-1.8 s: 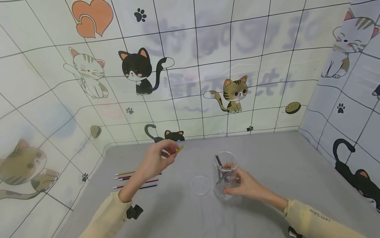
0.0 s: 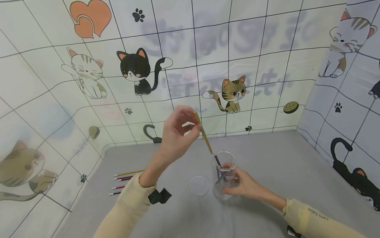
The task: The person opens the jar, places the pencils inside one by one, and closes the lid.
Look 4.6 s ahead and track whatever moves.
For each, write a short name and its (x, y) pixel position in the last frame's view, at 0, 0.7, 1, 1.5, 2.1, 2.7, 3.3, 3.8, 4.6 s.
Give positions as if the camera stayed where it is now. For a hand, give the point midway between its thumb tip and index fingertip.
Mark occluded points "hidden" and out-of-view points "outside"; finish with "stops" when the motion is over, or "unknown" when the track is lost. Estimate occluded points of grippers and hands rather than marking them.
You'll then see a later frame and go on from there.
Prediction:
yellow pencil: (204, 134) (215, 151) (217, 160) (219, 166) (219, 167) (223, 177) stops
left hand: (200, 122) (213, 140) (214, 147) (216, 152) (214, 153) (200, 156) (182, 164) (166, 172) (151, 181)

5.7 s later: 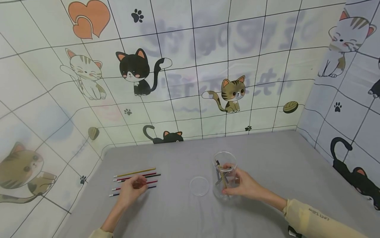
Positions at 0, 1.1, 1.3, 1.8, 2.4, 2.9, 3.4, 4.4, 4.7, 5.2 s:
dark blue pencil: (133, 191) (133, 191) (133, 191) (133, 191) (129, 190) (134, 178) (142, 167) (169, 151) (172, 147) (180, 137)
left hand: (149, 185) (151, 187) (151, 188) (152, 188) (150, 184) (147, 172) (154, 160) (170, 135) (171, 130) (171, 120)

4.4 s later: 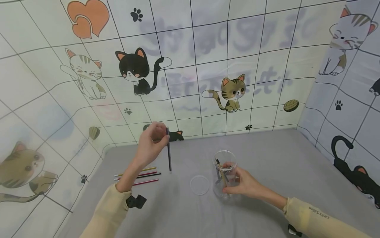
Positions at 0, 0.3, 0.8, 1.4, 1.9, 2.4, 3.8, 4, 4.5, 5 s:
dark blue pencil: (169, 150) (172, 146) (180, 136) (203, 137) (213, 150) (215, 159) (224, 173) stops
left hand: (170, 134) (171, 129) (171, 120) (191, 123) (205, 137) (206, 149) (198, 152) (189, 156) (175, 163) (162, 169)

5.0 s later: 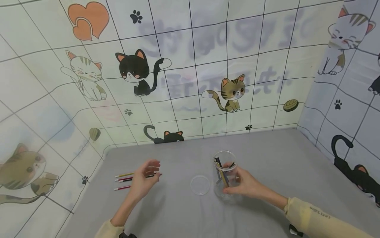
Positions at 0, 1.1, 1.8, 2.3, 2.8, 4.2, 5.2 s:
red pencil: (128, 187) (128, 187) (128, 187) (128, 187) (136, 185) (141, 172) (151, 170)
left hand: (162, 169) (151, 176) (152, 179) (153, 182) (154, 184) (154, 168) (160, 158)

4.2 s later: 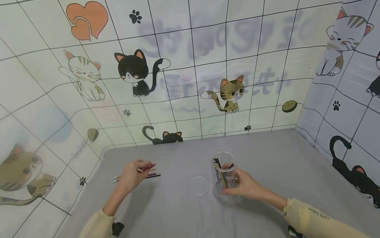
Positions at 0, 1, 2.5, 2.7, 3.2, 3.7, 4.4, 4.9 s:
red pencil: (140, 174) (150, 171) (179, 153) (180, 151) (181, 146) (187, 141) (204, 145) (213, 152)
left hand: (153, 169) (158, 159) (178, 140) (178, 137) (177, 131) (179, 126) (193, 131) (203, 141)

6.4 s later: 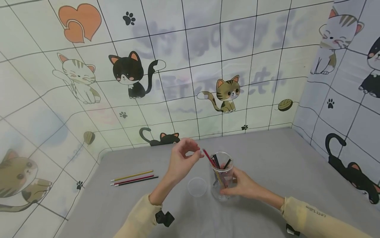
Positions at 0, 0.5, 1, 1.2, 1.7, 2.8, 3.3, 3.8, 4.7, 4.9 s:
left hand: (202, 149) (192, 152) (180, 159) (177, 161) (169, 166) (158, 173) (155, 174) (155, 175) (154, 178) (154, 179)

